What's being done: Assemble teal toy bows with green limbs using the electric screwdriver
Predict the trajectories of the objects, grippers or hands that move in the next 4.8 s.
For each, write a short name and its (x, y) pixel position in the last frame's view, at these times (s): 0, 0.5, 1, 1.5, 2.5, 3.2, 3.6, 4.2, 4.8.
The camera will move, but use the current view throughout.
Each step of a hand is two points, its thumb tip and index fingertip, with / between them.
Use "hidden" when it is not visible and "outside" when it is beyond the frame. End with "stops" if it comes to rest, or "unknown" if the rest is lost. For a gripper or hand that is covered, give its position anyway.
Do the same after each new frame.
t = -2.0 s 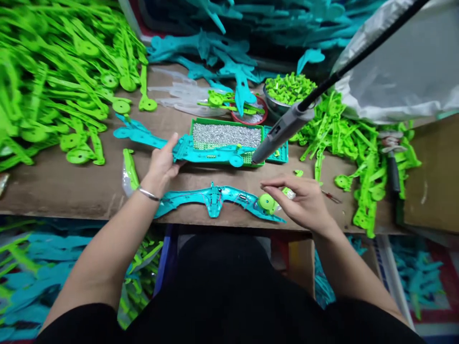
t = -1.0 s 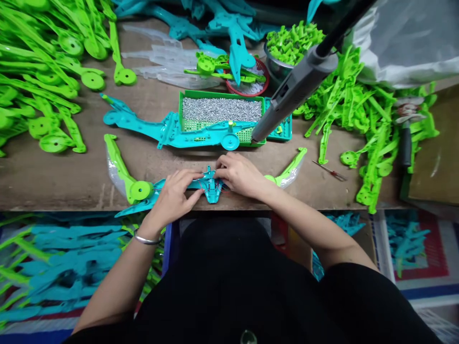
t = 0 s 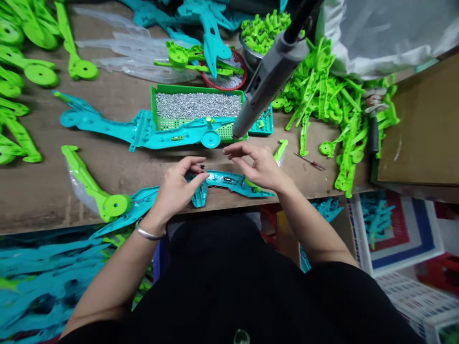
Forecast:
left hand: (209, 173)/(205, 159) (201, 172)/(199, 163) (201, 168)/(195, 162) (199, 165)/(191, 159) (209, 174)/(196, 152) (208, 178)/(198, 154) (208, 173)/(194, 151) (206, 178)/(203, 157) (208, 178)/(210, 175)
right hand: (234, 161)/(222, 155) (229, 176)/(222, 175) (224, 173)/(219, 175) (222, 180)/(218, 177) (218, 179)/(220, 181) (218, 180)/(219, 180) (218, 179)/(219, 180) (221, 176)/(221, 170) (220, 178)/(219, 179)

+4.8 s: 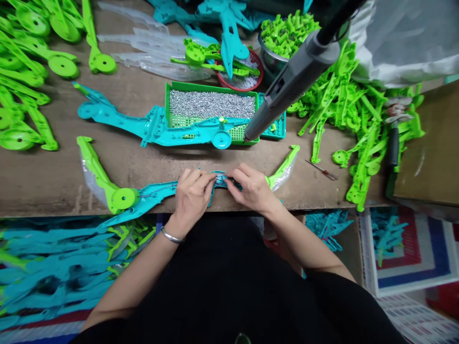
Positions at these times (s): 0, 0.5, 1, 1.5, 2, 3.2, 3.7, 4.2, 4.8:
left hand: (215, 178)/(217, 176) (212, 178)/(216, 179) (213, 178)/(212, 177) (212, 179)/(211, 164) (212, 179)/(209, 182) (210, 178)/(204, 169) (212, 178)/(204, 167) (213, 178)/(205, 168) (214, 194)/(216, 182)
right hand: (227, 180)/(226, 181) (223, 182)/(216, 179) (218, 175)/(218, 177) (225, 173)/(213, 176) (216, 174)/(214, 176) (217, 175)/(214, 175) (217, 172)/(215, 175) (213, 170)/(213, 172) (220, 181)/(213, 180)

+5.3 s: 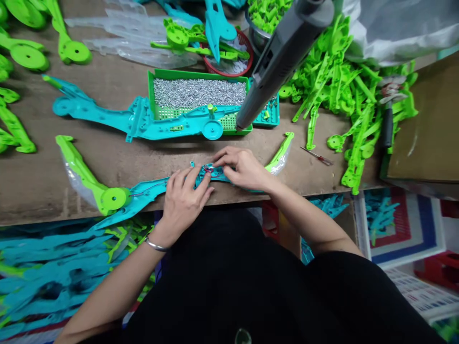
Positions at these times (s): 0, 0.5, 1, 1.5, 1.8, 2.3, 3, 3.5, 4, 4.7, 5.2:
teal bow cover shell: (138, 118) (138, 118) (138, 118) (138, 118) (138, 118) (142, 118) (173, 140) (264, 159) (245, 152) (212, 164) (210, 168)
left hand: (209, 189)/(210, 174) (212, 187)/(212, 171) (219, 188)/(214, 169) (209, 185)/(205, 174) (215, 185)/(214, 167) (213, 184)/(213, 175) (216, 186)/(217, 169) stops
right hand: (226, 166)/(212, 168) (269, 169)/(259, 168) (257, 165)/(248, 165) (107, 234)/(94, 226) (93, 230)/(101, 206) (164, 127)/(150, 98) (217, 171)/(222, 156) (281, 173)/(281, 164) (267, 171)/(262, 149) (231, 175)/(221, 156) (221, 179)/(211, 156)

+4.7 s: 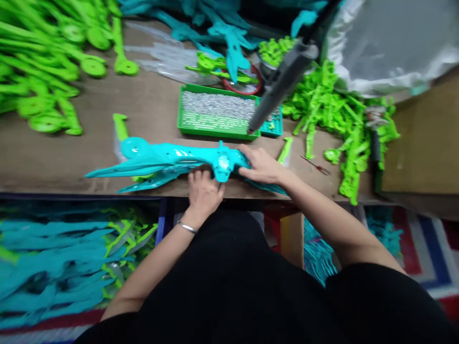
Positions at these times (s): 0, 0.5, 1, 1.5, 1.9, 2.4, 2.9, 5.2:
teal bow cover shell: (222, 161) (220, 164) (220, 166) (214, 169) (217, 170) (215, 172) (214, 171) (208, 162)
teal bow body with green limbs: (208, 172) (210, 171) (214, 175) (210, 178) (216, 176) (216, 175) (215, 174) (217, 164)
left hand: (224, 181)/(219, 175) (224, 180)/(218, 178) (195, 202)/(201, 192) (123, 187)/(117, 187) (182, 178)/(175, 153) (199, 173)/(203, 166) (213, 154)/(195, 165) (263, 172)/(254, 175)
right hand: (240, 169)/(232, 153) (230, 172)/(223, 153) (229, 174)/(223, 153) (227, 179)/(219, 156) (230, 173)/(225, 151) (228, 174)/(233, 155) (230, 173)/(235, 154) (255, 159)/(253, 166)

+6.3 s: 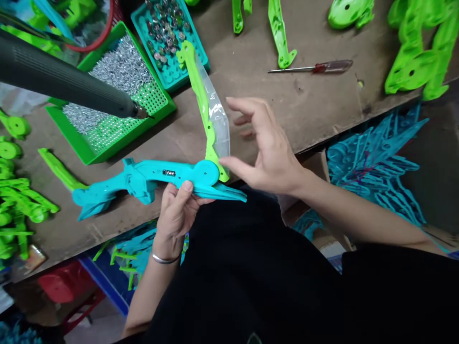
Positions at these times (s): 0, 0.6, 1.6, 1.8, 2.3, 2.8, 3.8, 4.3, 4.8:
teal bow cover shell: (138, 180) (139, 176) (146, 171) (146, 170) (146, 167) (145, 172) (129, 181) (127, 192) (139, 176)
teal bow body with green limbs: (138, 185) (140, 181) (146, 176) (146, 175) (146, 171) (145, 177) (132, 186) (132, 197) (142, 178)
small red-handled screwdriver: (313, 68) (315, 69) (252, 184) (250, 183) (249, 183) (250, 175) (272, 79) stops
left hand: (193, 179)/(196, 176) (194, 176)/(197, 173) (192, 177)/(197, 173) (194, 177)/(197, 171) (193, 173)/(197, 169) (193, 171)/(196, 169) (193, 170)/(197, 166) (190, 172)/(198, 162) (190, 186)/(193, 171)
right hand: (221, 156)/(218, 112) (291, 79)/(279, 72) (251, 181)/(244, 184) (248, 181)/(243, 184) (248, 182)/(235, 179) (255, 175)/(240, 172) (215, 186)/(225, 186) (87, 202)/(99, 192) (85, 196)/(126, 179)

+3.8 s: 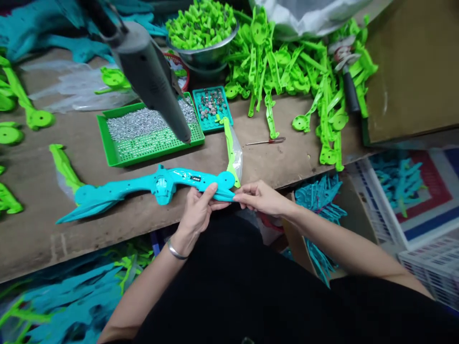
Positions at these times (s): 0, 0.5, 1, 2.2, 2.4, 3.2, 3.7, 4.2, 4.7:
teal bow cover shell: (163, 183) (154, 193) (164, 182) (150, 193) (148, 194) (151, 180) (159, 182) (171, 175) (172, 174)
teal bow body with green limbs: (163, 188) (156, 198) (166, 185) (152, 196) (149, 197) (153, 183) (161, 184) (173, 179) (173, 178)
left hand: (220, 183)/(215, 183) (218, 184)/(218, 180) (214, 195)/(215, 185) (103, 234)/(114, 218) (108, 240)/(110, 222) (68, 220)/(115, 212) (75, 220)/(116, 213) (90, 217)/(110, 213) (93, 212)/(114, 207)
right hand: (231, 198)/(233, 203) (125, 193)/(130, 188) (92, 193)/(131, 187) (114, 205)/(150, 202) (116, 207)/(149, 204) (90, 185)/(133, 186) (93, 189)/(133, 188) (99, 187)/(129, 182) (163, 120)/(169, 80)

